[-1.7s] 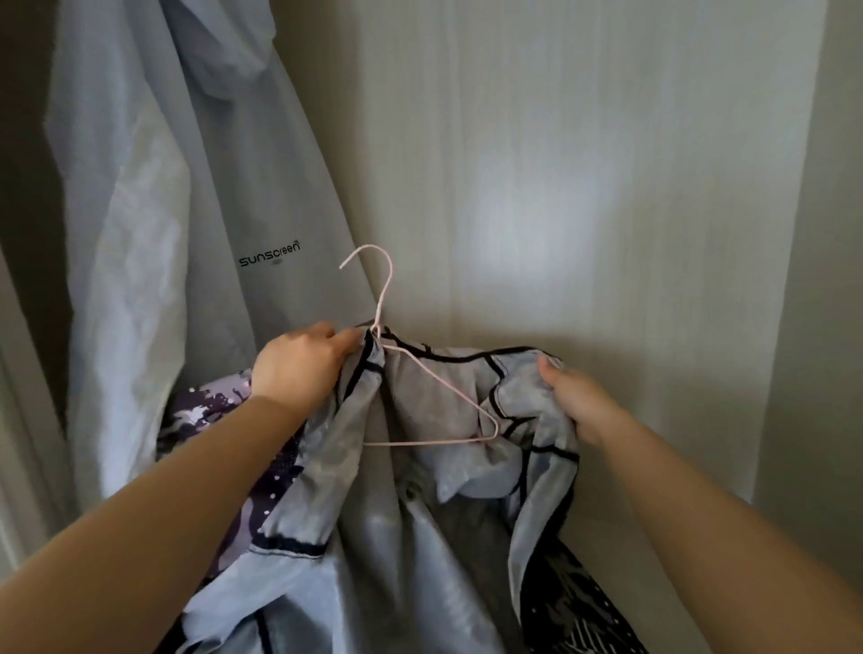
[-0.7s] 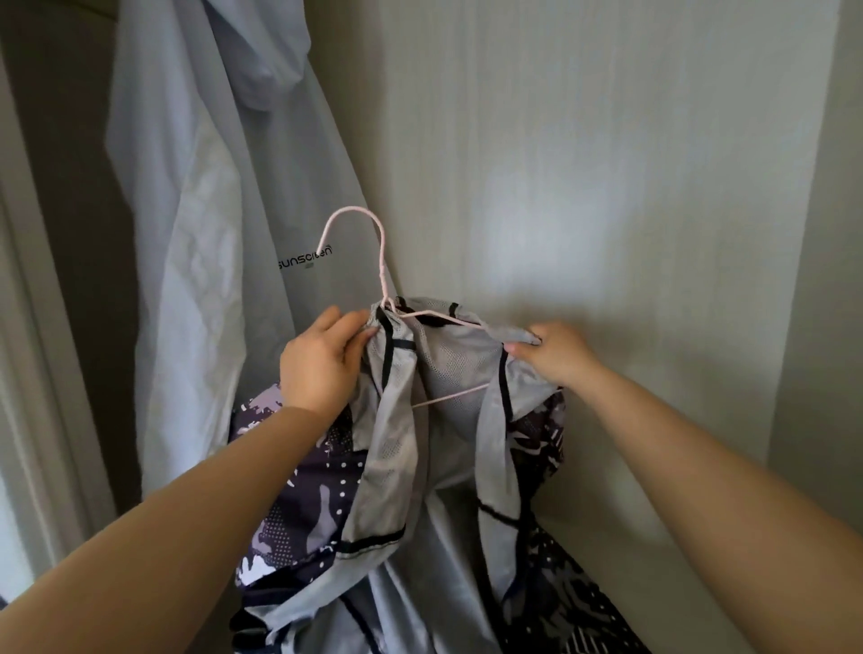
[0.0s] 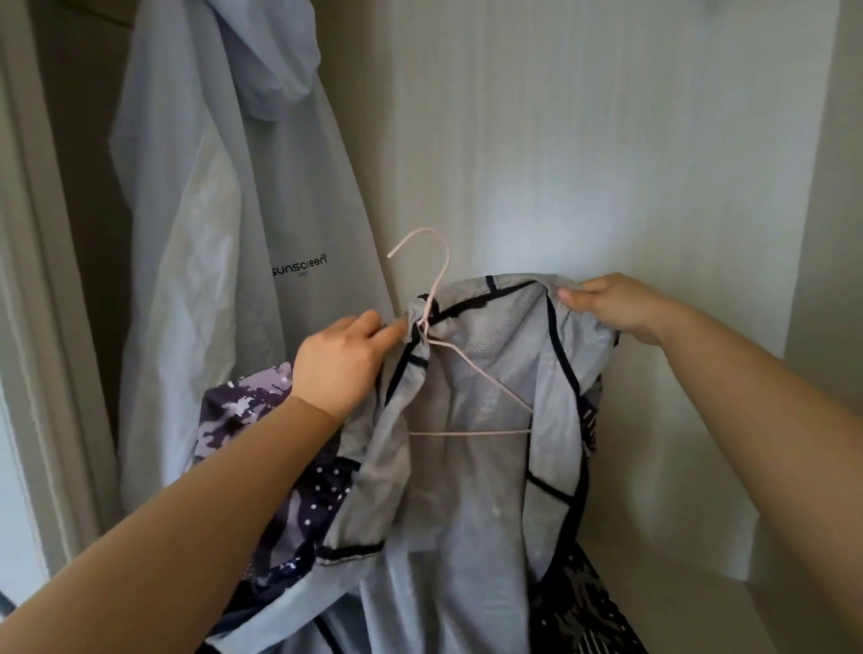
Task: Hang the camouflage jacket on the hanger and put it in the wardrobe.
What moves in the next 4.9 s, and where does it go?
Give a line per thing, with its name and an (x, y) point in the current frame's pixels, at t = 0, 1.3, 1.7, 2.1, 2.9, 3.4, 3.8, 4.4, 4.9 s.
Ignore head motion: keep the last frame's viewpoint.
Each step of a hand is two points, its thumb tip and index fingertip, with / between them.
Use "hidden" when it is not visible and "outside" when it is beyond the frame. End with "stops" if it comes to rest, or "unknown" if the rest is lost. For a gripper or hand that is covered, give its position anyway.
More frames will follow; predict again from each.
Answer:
camouflage jacket: (418, 479) (445, 434) (463, 422) (481, 417) (477, 388) (529, 355) (561, 367) (527, 390) (526, 400)
pink wire hanger: (431, 371) (442, 292) (474, 274) (490, 296) (473, 238) (553, 165) (578, 185) (510, 222) (508, 238)
left hand: (374, 344)/(395, 334) (343, 230)/(343, 248) (409, 280)/(378, 257) (412, 292)/(378, 309) (340, 215)/(349, 221) (478, 318)/(399, 265) (476, 333)/(475, 299) (456, 260)/(376, 252) (435, 225)/(447, 206)
right hand: (550, 295)/(550, 306) (497, 260)/(489, 239) (518, 243)/(527, 254) (528, 194)/(537, 227) (552, 227)/(573, 253) (635, 153)/(639, 190) (656, 173)/(653, 202) (585, 214)/(608, 248) (583, 225)/(600, 257)

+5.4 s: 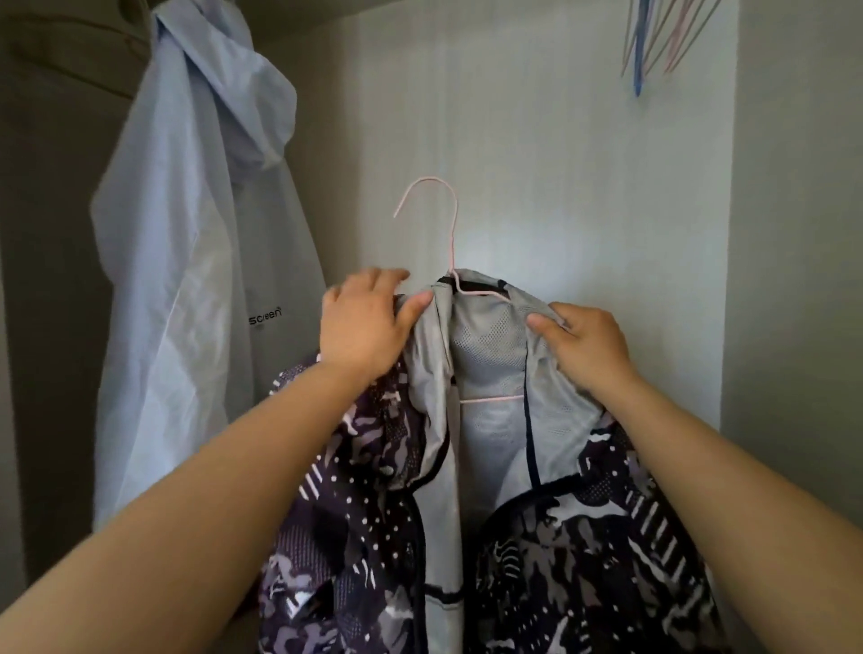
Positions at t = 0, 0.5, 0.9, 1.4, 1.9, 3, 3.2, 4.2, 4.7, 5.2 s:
camouflage jacket: (479, 479) (464, 486) (451, 475) (452, 477) (451, 460) (493, 342) (465, 290) (423, 179) (394, 164) (328, 190)
pink wire hanger: (461, 324) (444, 322) (456, 338) (424, 320) (437, 307) (465, 119) (450, 62) outside outside outside
left hand: (424, 292)/(403, 287) (405, 295)/(406, 311) (424, 324)/(418, 329) (376, 294)/(371, 327) (366, 306)/(345, 319) (528, 226)/(488, 153) (492, 163)/(462, 123) (413, 130)/(419, 123) (361, 124)/(369, 111) (291, 101)/(270, 52)
right hand: (531, 312)/(551, 344) (543, 360)/(559, 343) (495, 268)/(490, 281) (492, 316)/(510, 334) (526, 296)/(552, 320) (511, 130)/(504, 144) (489, 70)/(487, 103) outside outside/(407, 3) (307, 28)/(313, 41)

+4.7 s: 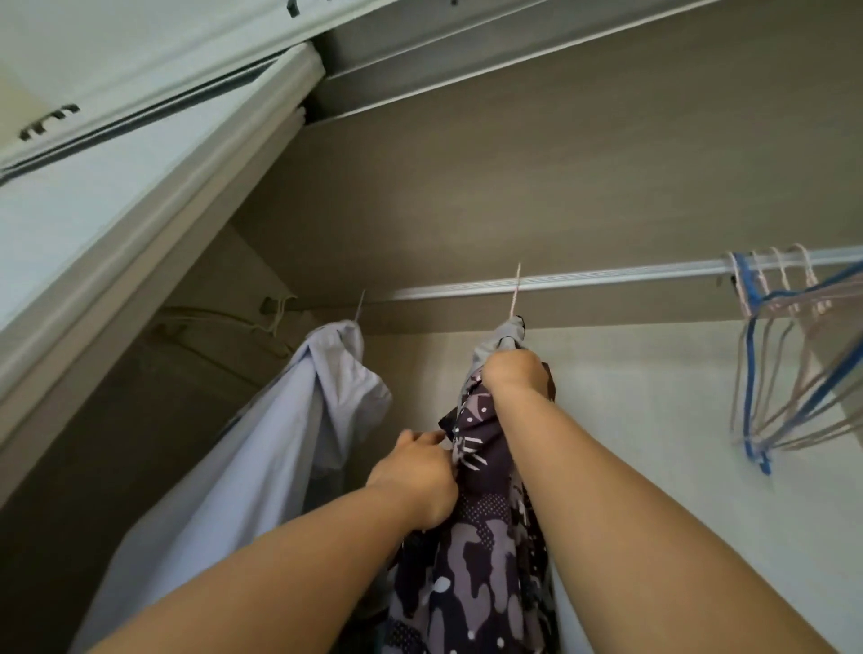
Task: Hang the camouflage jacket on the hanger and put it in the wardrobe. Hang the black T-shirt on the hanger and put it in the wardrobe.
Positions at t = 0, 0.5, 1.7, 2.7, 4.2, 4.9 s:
camouflage jacket: (479, 512) (393, 536) (371, 598) outside hidden hidden
pink wire hanger: (512, 310) (443, 322) (436, 312) (436, 312) hidden hidden
left hand: (451, 464)/(457, 445) (385, 438)/(378, 387) (362, 519)/(330, 409) outside unknown
right hand: (504, 354)/(509, 357) (416, 365)/(415, 372) (379, 430)/(396, 394) outside unknown

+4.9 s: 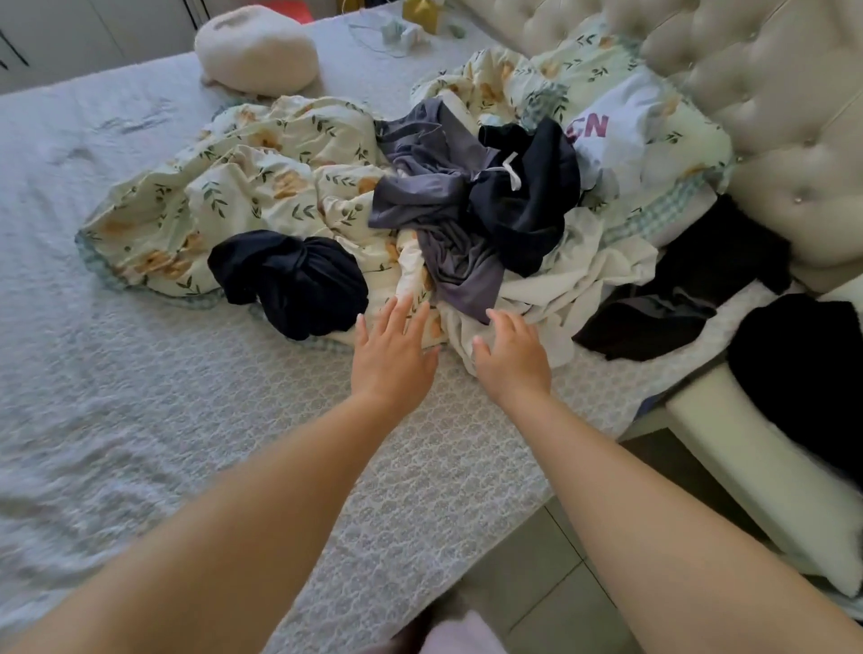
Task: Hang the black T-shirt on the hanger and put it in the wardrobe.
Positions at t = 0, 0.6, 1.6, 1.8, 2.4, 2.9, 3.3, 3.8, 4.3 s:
black T-shirt: (293, 281) (293, 281) (361, 312) (383, 316) (425, 324) (476, 319) (475, 333) (488, 327) (481, 354)
left hand: (436, 338)/(423, 292) (329, 300)/(306, 282) (355, 323)/(358, 329) (373, 312)/(371, 323) (340, 315)/(346, 314) (433, 270)/(400, 241) (461, 261)/(458, 249) (487, 235)/(485, 243) (475, 225)/(479, 242)
right hand: (478, 329)/(491, 303) (384, 300)/(386, 291) (381, 298)/(395, 311) (408, 295)/(419, 302) (483, 261)/(497, 259) (490, 255)/(486, 229) (505, 242)/(498, 213) (537, 258)/(559, 205) (503, 311)/(510, 292)

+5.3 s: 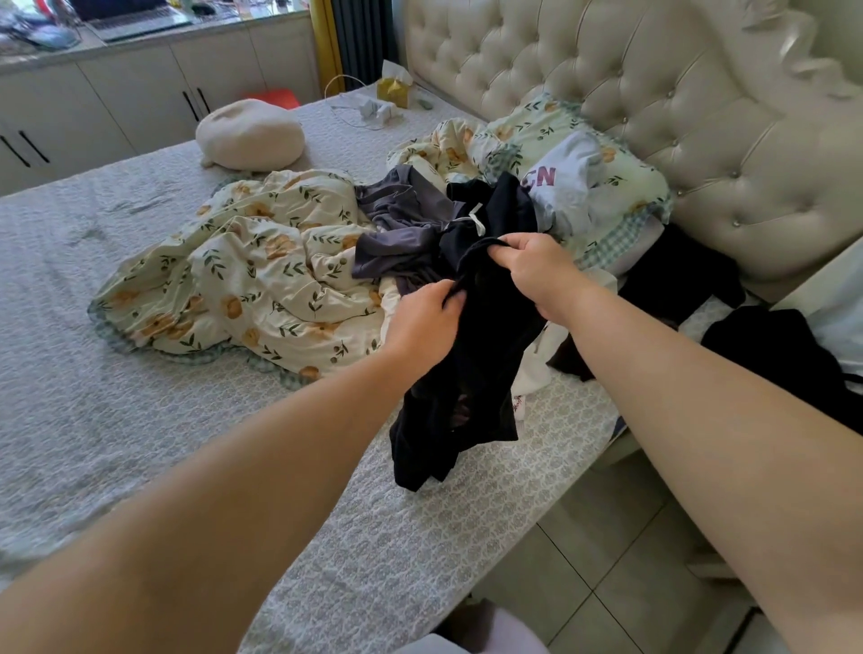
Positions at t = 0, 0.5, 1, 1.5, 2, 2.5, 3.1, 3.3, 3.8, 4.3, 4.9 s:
black T-shirt: (465, 371) (441, 346) (434, 372) (438, 376) (441, 354) (448, 433) outside hidden hidden hidden hidden
left hand: (467, 288)/(463, 287) (404, 219)/(424, 223) (426, 281)/(429, 244) (467, 251)/(472, 268) (377, 206)/(389, 220) (375, 223)/(396, 251) unknown
right hand: (483, 246)/(471, 258) (484, 353)/(478, 354) (466, 274)/(467, 283) (477, 325)/(467, 327) (528, 309)/(516, 318) (611, 274)/(561, 281) unknown

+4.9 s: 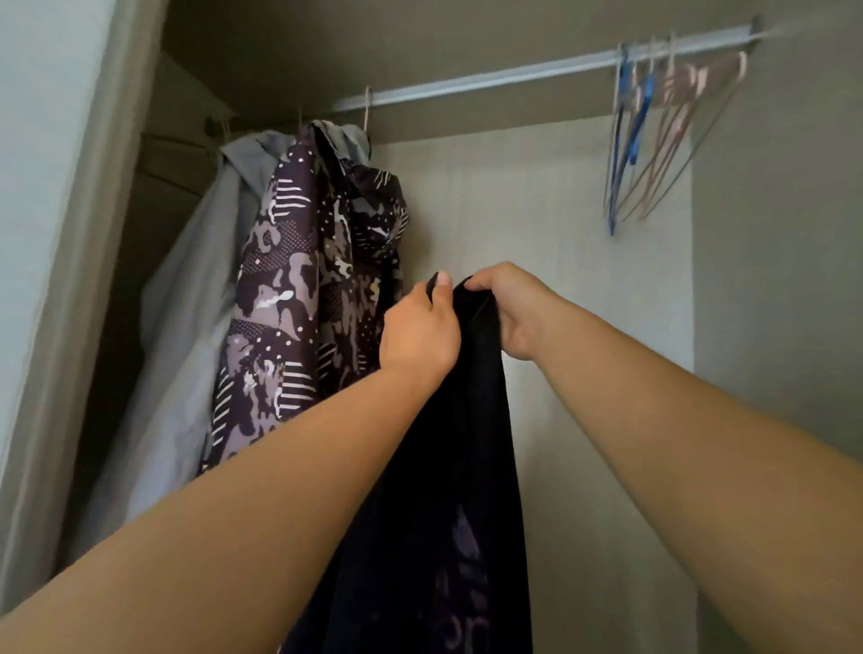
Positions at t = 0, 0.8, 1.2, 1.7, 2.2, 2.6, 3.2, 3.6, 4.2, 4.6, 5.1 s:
black T-shirt: (445, 492) (544, 355) (541, 340) (553, 333) (570, 324) (549, 329) (516, 365) (488, 473) (442, 612) (425, 636) (438, 648)
pink wire hanger: (615, 135) (615, 135) (615, 135) (611, 120) (622, 115) (602, 132) (557, 122) (519, 238) (517, 446) (534, 521) (541, 566)
left hand: (439, 270)/(441, 284) (548, 216)/(542, 230) (540, 206)/(534, 217) (551, 198)/(544, 215) (569, 190)/(563, 201) (557, 198)/(548, 212) (550, 259)/(525, 273) (527, 353)/(513, 376) (411, 416)/(445, 431) (435, 438)/(451, 454) (467, 455)/(478, 474)
right hand: (463, 290)/(450, 295) (555, 154)/(549, 145) (640, 71)/(642, 65) (651, 85)/(655, 72) (670, 78)/(664, 78) (661, 77)/(650, 97) (624, 118)/(617, 106) (602, 263)/(592, 247) (616, 534)/(600, 544) (616, 582)/(601, 592) (574, 542)/(567, 557)

